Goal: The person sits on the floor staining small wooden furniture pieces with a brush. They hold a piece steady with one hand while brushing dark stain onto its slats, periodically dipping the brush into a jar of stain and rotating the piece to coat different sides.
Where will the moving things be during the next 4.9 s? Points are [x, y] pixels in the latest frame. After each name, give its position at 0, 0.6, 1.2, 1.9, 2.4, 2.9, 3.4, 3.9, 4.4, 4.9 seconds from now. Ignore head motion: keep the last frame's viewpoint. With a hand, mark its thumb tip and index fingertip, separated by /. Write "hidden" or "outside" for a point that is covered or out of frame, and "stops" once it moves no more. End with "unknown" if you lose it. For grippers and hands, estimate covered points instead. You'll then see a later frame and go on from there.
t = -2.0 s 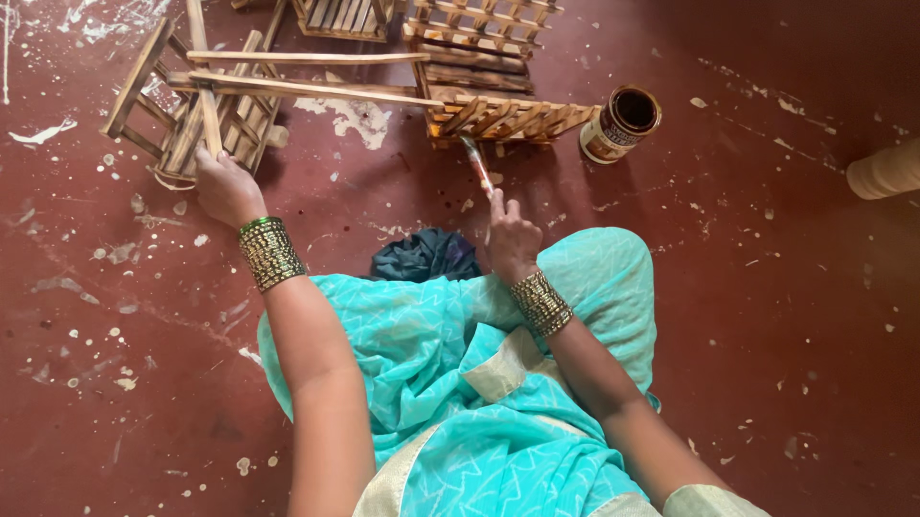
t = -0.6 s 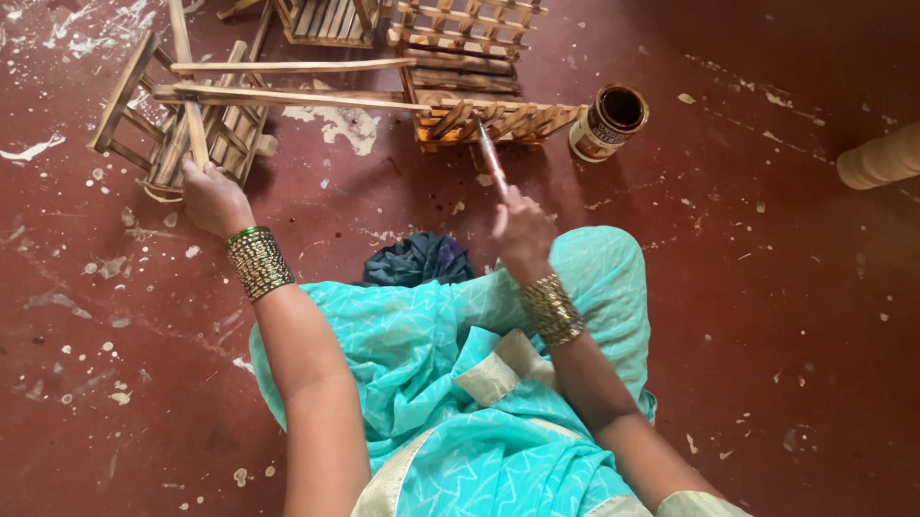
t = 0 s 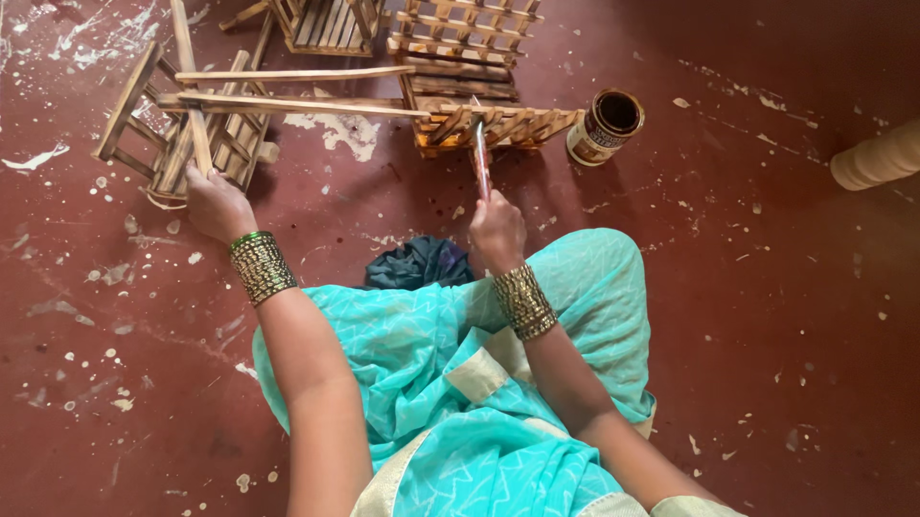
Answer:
red-handled paintbrush: [482, 161] [476, 193] [468, 209] [487, 203] [473, 208] [509, 208] [504, 188] [521, 182] [507, 178] [511, 170]
right hand: [480, 199]/[484, 201] [486, 221]/[463, 216] [473, 237]/[452, 234] [499, 235]/[480, 232] [485, 232]/[468, 232] [520, 239]/[500, 237] [518, 224]/[506, 228] [537, 216]/[538, 213] [514, 226]/[522, 207] [512, 225]/[523, 186]

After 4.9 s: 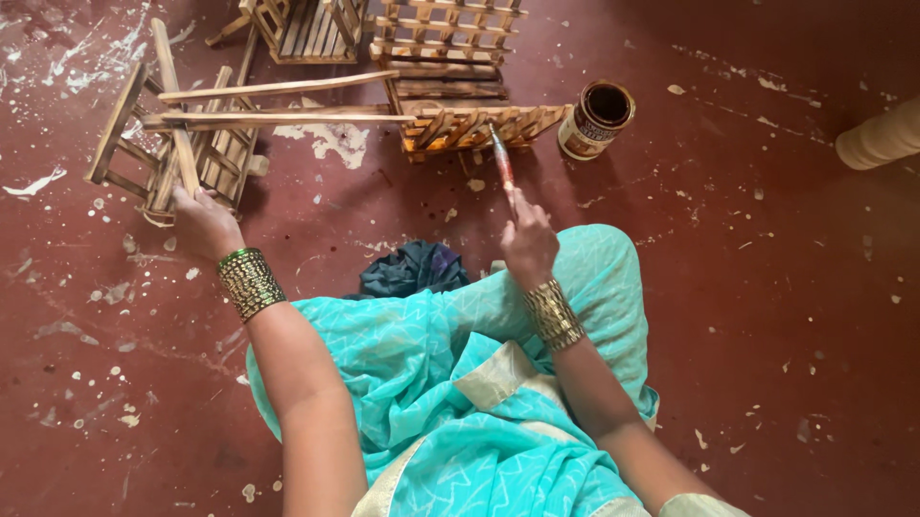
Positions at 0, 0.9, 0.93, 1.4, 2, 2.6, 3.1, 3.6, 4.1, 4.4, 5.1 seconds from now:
red-handled paintbrush: [505, 168] [495, 171] [495, 172] [504, 171] [500, 170] [485, 177] [493, 176] [481, 183] [490, 179] [482, 178] [633, 139]
right hand: [509, 223]/[517, 184] [497, 218]/[508, 186] [497, 218]/[506, 185] [515, 230]/[513, 189] [505, 225]/[510, 185] [501, 226]/[495, 190] [524, 219]/[504, 185] [512, 228]/[494, 195] [516, 225]/[508, 194] [507, 227]/[495, 192] [672, 178]/[662, 147]

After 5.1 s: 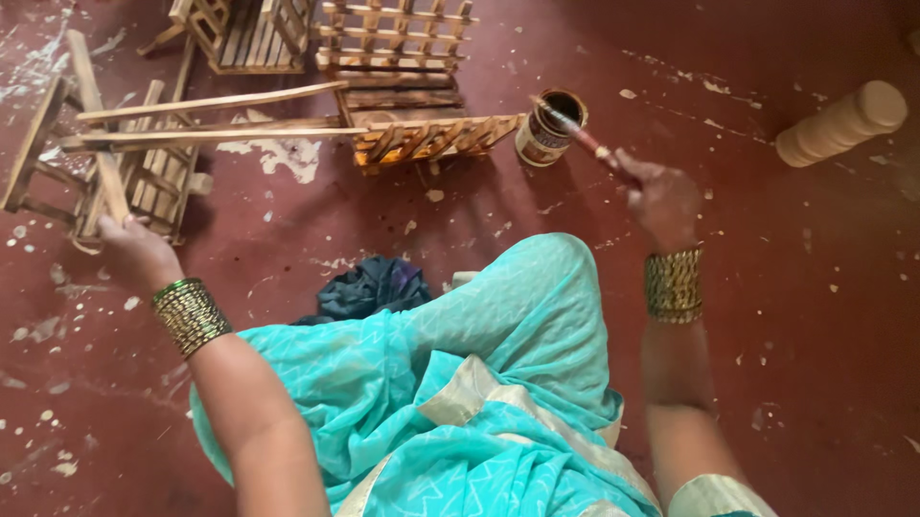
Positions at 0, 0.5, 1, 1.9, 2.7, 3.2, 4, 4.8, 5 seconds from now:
red-handled paintbrush: [589, 144] [595, 108] [569, 127] [629, 105] [620, 115] [634, 120] [644, 136] [612, 141] [558, 148]
left hand: [121, 209]/[122, 214] [112, 223]/[99, 214] [107, 222]/[105, 223] [111, 215]/[111, 215] [114, 215]/[115, 217] [114, 212]/[116, 214] [119, 209]/[119, 211] stops
right hand: [629, 181]/[617, 151] [641, 111]/[636, 105] [567, 123]/[579, 86] [655, 80]/[646, 86] [650, 98]/[639, 104] [679, 111]/[671, 116] [694, 128]/[685, 138] [648, 164]/[646, 152] [605, 175]/[599, 161]

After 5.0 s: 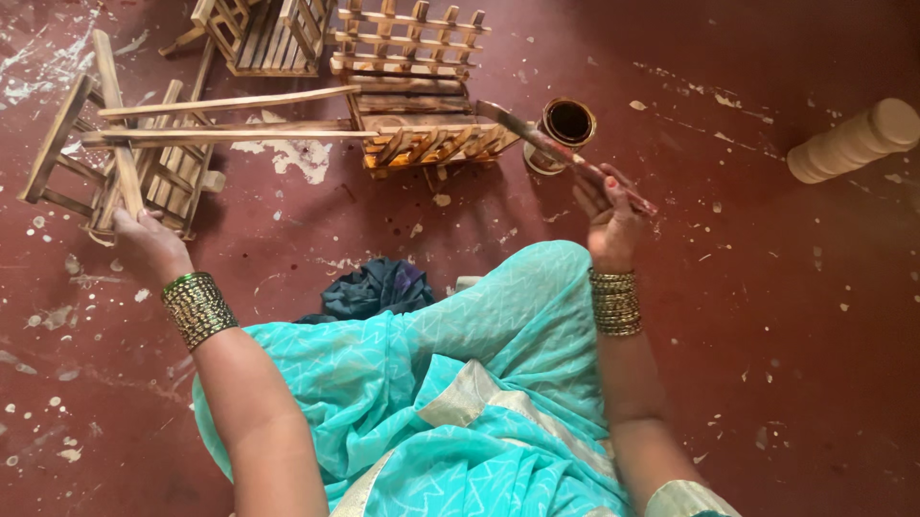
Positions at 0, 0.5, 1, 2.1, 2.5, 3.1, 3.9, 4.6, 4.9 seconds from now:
red-handled paintbrush: [566, 157] [517, 190] [500, 194] [472, 200] [455, 195] [466, 198] [479, 191] [459, 208] [506, 179]
right hand: [612, 184]/[606, 171] [548, 223]/[550, 209] [511, 219]/[519, 200] [474, 216]/[484, 203] [453, 209]/[463, 195] [468, 205]/[477, 195] [480, 203]/[489, 189] [462, 232]/[469, 215] [511, 201]/[521, 182]

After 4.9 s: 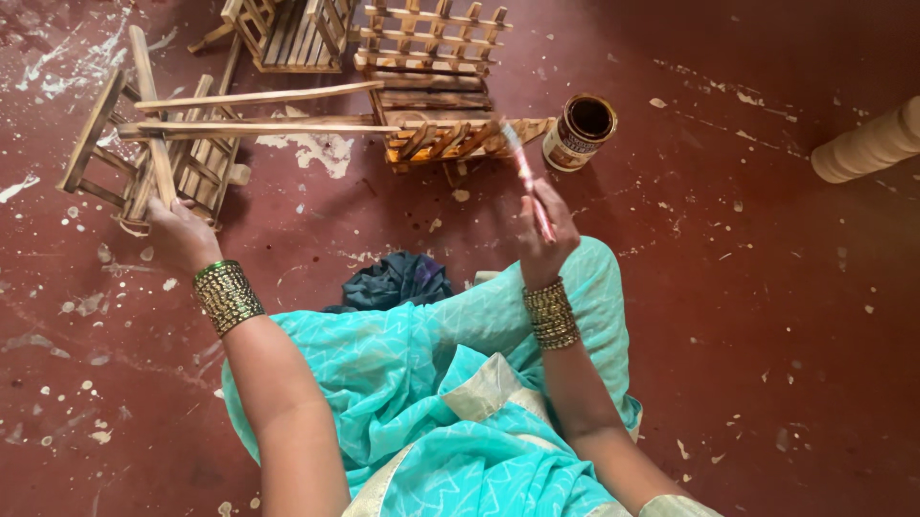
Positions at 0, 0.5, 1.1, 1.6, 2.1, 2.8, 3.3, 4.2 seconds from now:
red-handled paintbrush: [525, 175] [486, 200] [536, 189] [488, 198] [548, 173] [509, 192] [491, 202] [507, 174]
right hand: [529, 197]/[540, 178] [489, 228]/[499, 212] [543, 212]/[551, 195] [496, 220]/[500, 206] [554, 191]/[561, 174] [519, 218]/[527, 199] [499, 231]/[504, 214] [517, 188]/[521, 170]

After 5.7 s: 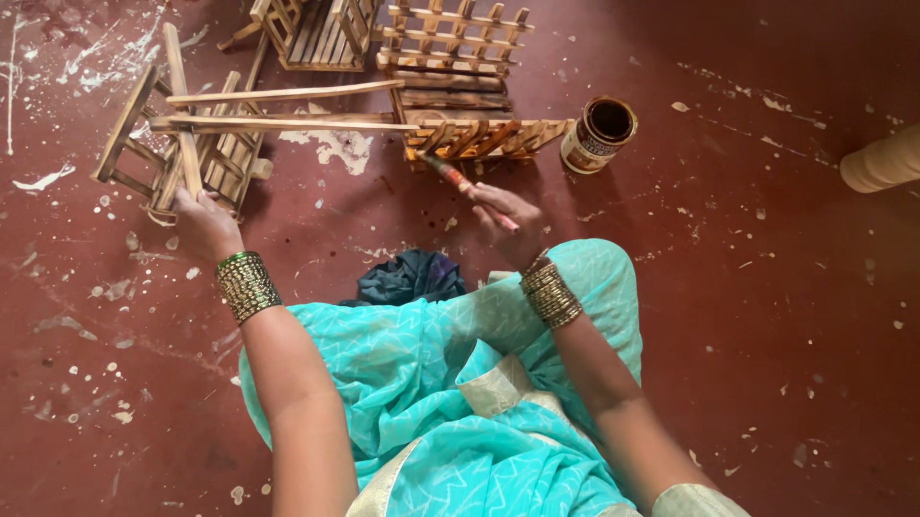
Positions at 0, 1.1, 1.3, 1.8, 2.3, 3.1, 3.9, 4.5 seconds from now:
red-handled paintbrush: [464, 185] [478, 194] [472, 214] [505, 170] [485, 205] [481, 202] [607, 178] [629, 155]
miniature wooden cart with lattice sides and long shafts: [410, 109] [408, 108] [409, 108] [409, 108] [410, 108] [409, 107] [396, 112] [388, 119]
left hand: [196, 185]/[193, 189] [195, 183]/[192, 189] [198, 187]/[199, 193] [198, 189]/[197, 194] [198, 188]/[193, 187] [198, 186]/[196, 187] [181, 190]/[153, 172] [161, 171]/[149, 177]
right hand: [476, 206]/[474, 188] [491, 236]/[489, 216] [482, 243]/[480, 225] [520, 208]/[524, 187] [498, 234]/[499, 214] [493, 234]/[494, 216] [629, 216]/[630, 202] [640, 154]/[644, 150]

